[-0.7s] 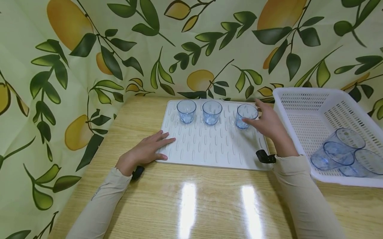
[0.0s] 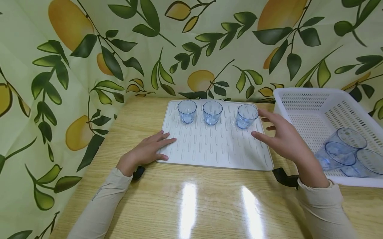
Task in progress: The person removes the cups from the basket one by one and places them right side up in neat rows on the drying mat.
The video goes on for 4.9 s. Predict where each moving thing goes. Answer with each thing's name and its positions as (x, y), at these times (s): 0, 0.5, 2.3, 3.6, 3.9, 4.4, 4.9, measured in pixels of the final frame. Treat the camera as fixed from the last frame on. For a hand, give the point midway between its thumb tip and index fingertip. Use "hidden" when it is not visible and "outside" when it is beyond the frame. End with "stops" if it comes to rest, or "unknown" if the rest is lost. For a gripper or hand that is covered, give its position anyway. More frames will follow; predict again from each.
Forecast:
clear blue cup: (334, 156) (334, 156) (334, 156) (325, 154) (325, 153) (325, 153) (329, 149)
right hand: (258, 121) (273, 129) (333, 150) (325, 153) (325, 152) (328, 150) (332, 144)

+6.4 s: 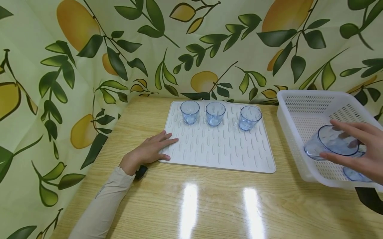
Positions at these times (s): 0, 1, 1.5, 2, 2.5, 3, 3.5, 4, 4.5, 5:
clear blue cup: (330, 142) (293, 145) (274, 146) (257, 147) (238, 147) (225, 145) (213, 142) (193, 139) (188, 138) (185, 138)
right hand: (330, 135) (291, 142) (272, 143) (254, 145) (235, 146) (222, 144) (209, 142) (191, 137) (185, 136) (183, 136)

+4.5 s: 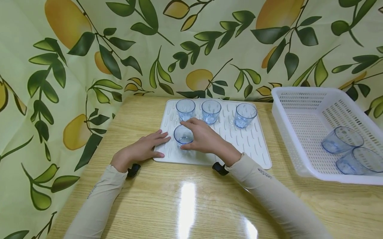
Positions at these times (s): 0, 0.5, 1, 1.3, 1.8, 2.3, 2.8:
right hand: (181, 135) (179, 135) (179, 135) (177, 135) (177, 135) (181, 135) (207, 137)

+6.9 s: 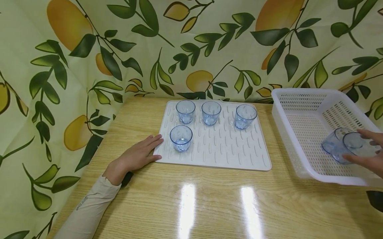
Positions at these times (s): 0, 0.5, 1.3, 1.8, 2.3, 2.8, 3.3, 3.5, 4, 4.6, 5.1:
clear blue cup: (353, 147) (342, 142) (338, 144) (333, 143) (331, 141) (329, 141) (328, 140) (327, 141) (329, 139) (307, 140) (279, 140)
right hand: (356, 137) (346, 134) (342, 136) (337, 135) (333, 135) (332, 135) (331, 135) (331, 134) (333, 131) (308, 136) (277, 138)

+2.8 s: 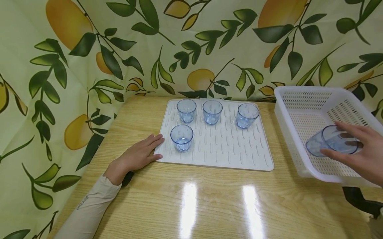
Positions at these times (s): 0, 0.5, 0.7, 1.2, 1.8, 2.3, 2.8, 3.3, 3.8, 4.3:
clear blue cup: (334, 141) (333, 141) (332, 141) (334, 139) (311, 140) (281, 140) (258, 141) (239, 142) (229, 141) (220, 140)
right hand: (337, 135) (336, 135) (336, 134) (338, 131) (312, 136) (280, 138) (254, 138) (235, 139) (225, 139) (217, 139)

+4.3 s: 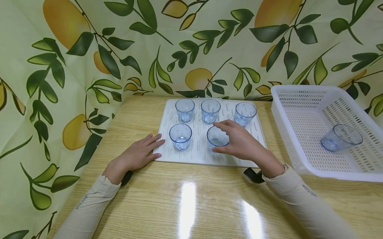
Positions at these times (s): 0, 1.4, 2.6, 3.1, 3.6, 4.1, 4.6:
right hand: (215, 137) (208, 136) (228, 137) (235, 138) (248, 135) (276, 123) (306, 109)

